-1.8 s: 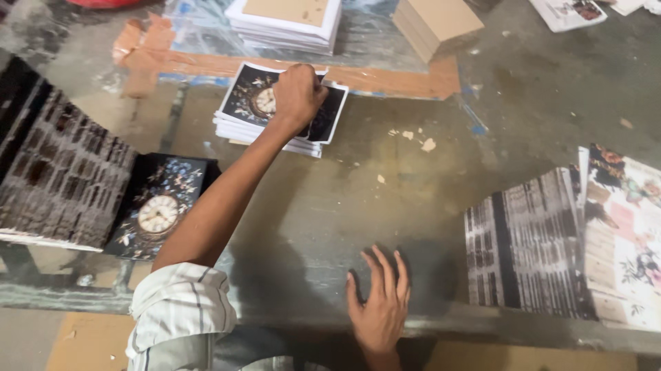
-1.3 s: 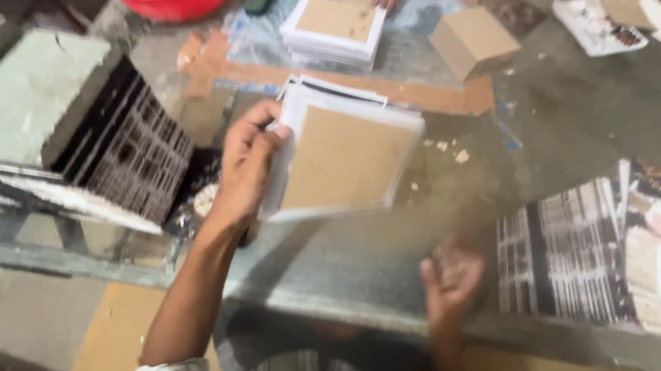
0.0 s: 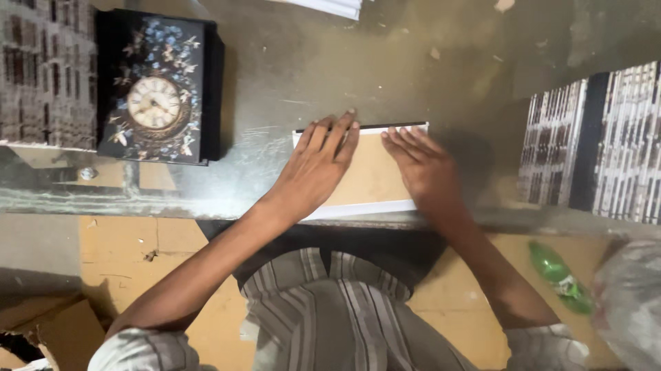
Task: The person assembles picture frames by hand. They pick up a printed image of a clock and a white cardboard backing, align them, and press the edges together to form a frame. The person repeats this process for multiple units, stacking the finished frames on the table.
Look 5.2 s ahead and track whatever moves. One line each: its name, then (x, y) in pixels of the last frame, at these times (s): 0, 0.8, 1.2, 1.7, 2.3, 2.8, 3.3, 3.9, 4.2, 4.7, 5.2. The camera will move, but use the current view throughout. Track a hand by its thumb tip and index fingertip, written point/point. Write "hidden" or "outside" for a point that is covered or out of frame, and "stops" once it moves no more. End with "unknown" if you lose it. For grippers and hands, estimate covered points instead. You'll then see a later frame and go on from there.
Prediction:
clock print with cardboard backing: (362, 171) (361, 172) (363, 163) (370, 153) (374, 182) (371, 183) (364, 183) (381, 189) (383, 197) (375, 194) (353, 213)
left hand: (334, 163)/(351, 127) (334, 190)/(297, 133) (356, 131)/(331, 108) (245, 138)/(310, 99) (336, 169)/(366, 151) (353, 185)/(368, 154) (320, 170)/(321, 141) (353, 143)/(364, 158) (347, 140)/(361, 145) (354, 143)/(357, 143) (347, 187)/(359, 154)
right hand: (398, 159)/(386, 137) (394, 178)/(434, 126) (344, 191)/(398, 117) (416, 198)/(415, 180) (410, 169)/(411, 146) (389, 181)/(385, 159) (368, 208)/(411, 147) (414, 172)/(406, 164) (426, 149)/(413, 150) (411, 147)/(407, 145) (391, 173)/(391, 166)

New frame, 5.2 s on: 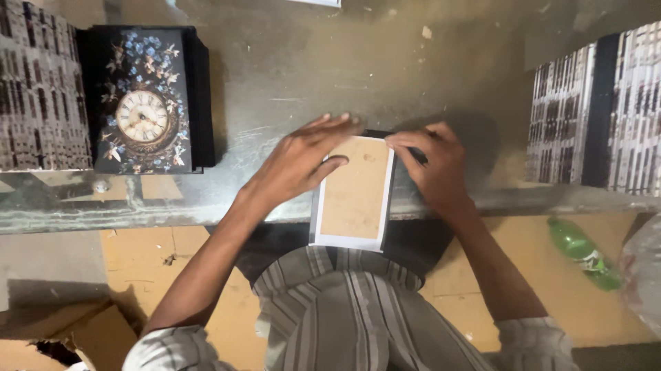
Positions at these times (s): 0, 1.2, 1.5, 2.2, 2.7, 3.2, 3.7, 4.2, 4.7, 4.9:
clock print with cardboard backing: (354, 191) (346, 189) (347, 184) (390, 157) (383, 164) (379, 169) (357, 187) (358, 169) (354, 192) (356, 178)
left hand: (345, 163)/(356, 127) (432, 121)/(455, 103) (396, 139)/(369, 122) (348, 127)/(361, 127) (348, 123)/(364, 129) (342, 136)/(351, 122) (346, 172)/(358, 135) (328, 16)/(331, 11) (403, 82)/(419, 49) (440, 118)/(465, 96)
right hand: (393, 146)/(393, 139) (363, 172)/(451, 126) (357, 209)/(430, 133) (416, 153)/(416, 152) (446, 130)/(433, 129) (429, 146)/(423, 130) (379, 161)/(386, 134) (369, 168)/(369, 134) (366, 181)/(433, 132) (366, 170)/(444, 129)

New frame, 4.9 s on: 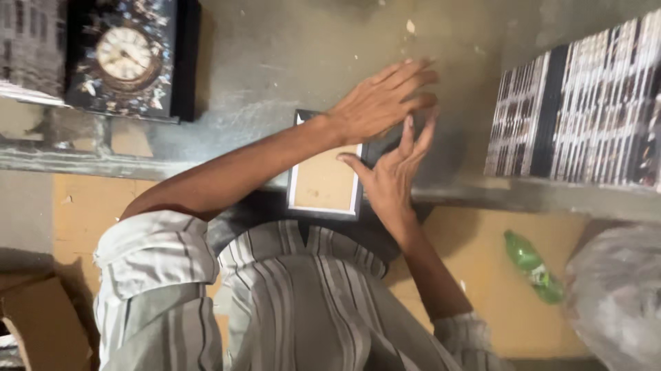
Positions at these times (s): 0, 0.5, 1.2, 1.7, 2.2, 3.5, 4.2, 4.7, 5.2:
clock print with cardboard backing: (329, 168) (322, 112) (107, 56) stops
clock print with cardboard backing: hidden outside outside outside (451, 79) (342, 160) (321, 166) (327, 185) (346, 163)
left hand: (411, 114)/(434, 94) (284, 87)/(286, 60) (241, 46)/outside outside (351, 13)/(347, 21) (317, 160)/(335, 128) (315, 115)/(291, 126) (292, 131)/(320, 59) (310, 136)/(341, 118)
right hand: (339, 159)/(413, 120) (360, 161)/(439, 129) (383, 149)/(438, 117) (393, 149)/(431, 121) (409, 162)/(431, 110) (350, 172)/(347, 131) (328, 180)/(406, 100) (380, 200)/(377, 186) (376, 157)/(389, 129)

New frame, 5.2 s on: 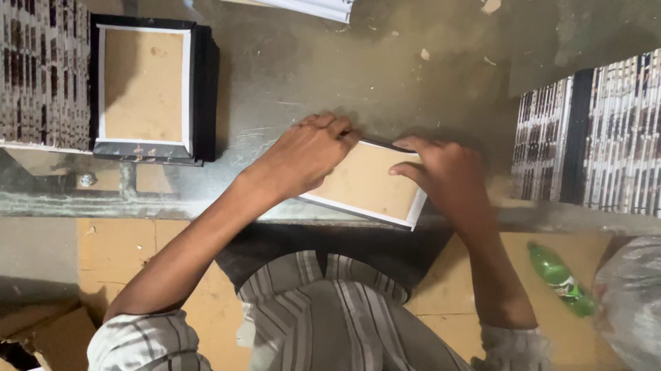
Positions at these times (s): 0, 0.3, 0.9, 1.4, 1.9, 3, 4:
clock print with cardboard backing: (362, 179) (361, 179) (359, 177) (358, 177) (362, 181) (388, 212) (372, 189)
left hand: (324, 154)/(354, 136) (321, 162)/(348, 135) (321, 176)/(346, 154) (376, 200)/(371, 145) (352, 161)/(342, 125) (378, 177)/(368, 180) (338, 134)/(360, 151)
right hand: (389, 173)/(400, 145) (386, 172)/(395, 155) (377, 186)/(359, 154) (365, 203)/(386, 153) (356, 222)/(407, 157) (409, 185)/(472, 160) (421, 137)/(404, 143)

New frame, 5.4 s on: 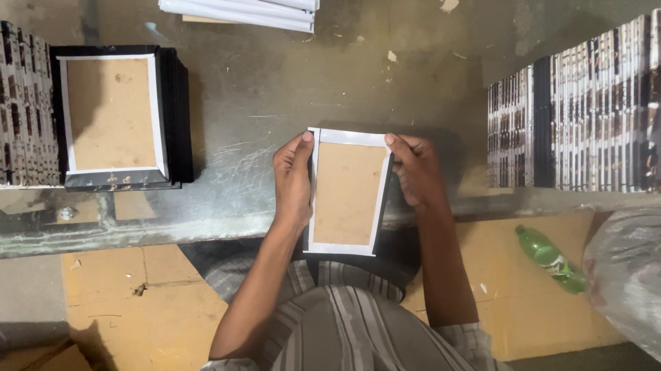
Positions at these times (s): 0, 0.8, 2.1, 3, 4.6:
clock print with cardboard backing: (347, 193) (335, 216) (340, 189) (324, 197) outside
left hand: (308, 136)/(326, 148) (341, 162)/(338, 141) (315, 175)/(321, 170) (280, 192)/(288, 188) outside
right hand: (390, 138)/(380, 145) (354, 161)/(355, 144) (364, 150)/(380, 125) (371, 169)/(368, 159) (316, 175)/(329, 140)

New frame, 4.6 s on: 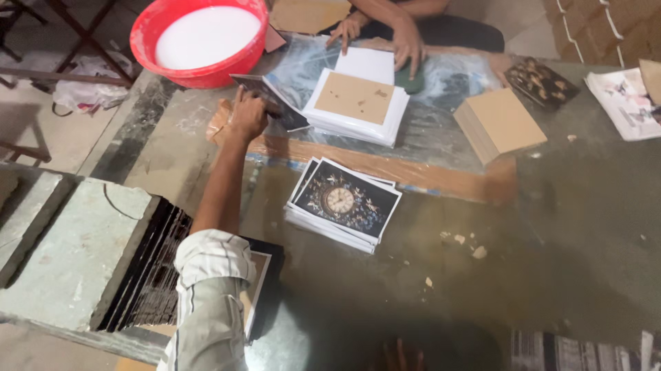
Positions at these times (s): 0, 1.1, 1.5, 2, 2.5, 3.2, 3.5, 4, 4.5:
clock print with cardboard backing: (271, 102) (334, 173) (365, 330) outside (375, 359) (371, 351) (372, 349) (362, 346) (347, 338)
left hand: (263, 111)/(279, 111) (318, 206)/(315, 190) (344, 359)/(341, 339) (351, 361)/(371, 324) (355, 344)/(372, 326) (355, 344)/(370, 332) (357, 341)/(367, 328) (357, 365)/(344, 318) (332, 346)/(318, 307)
right hand: (353, 359)/(371, 329) outside/(408, 358) outside/(415, 344) outside/(407, 356) (405, 349)/(398, 334) (378, 354)/(376, 333) (380, 370)/(406, 332) (377, 368)/(428, 342) (337, 370)/(353, 324)

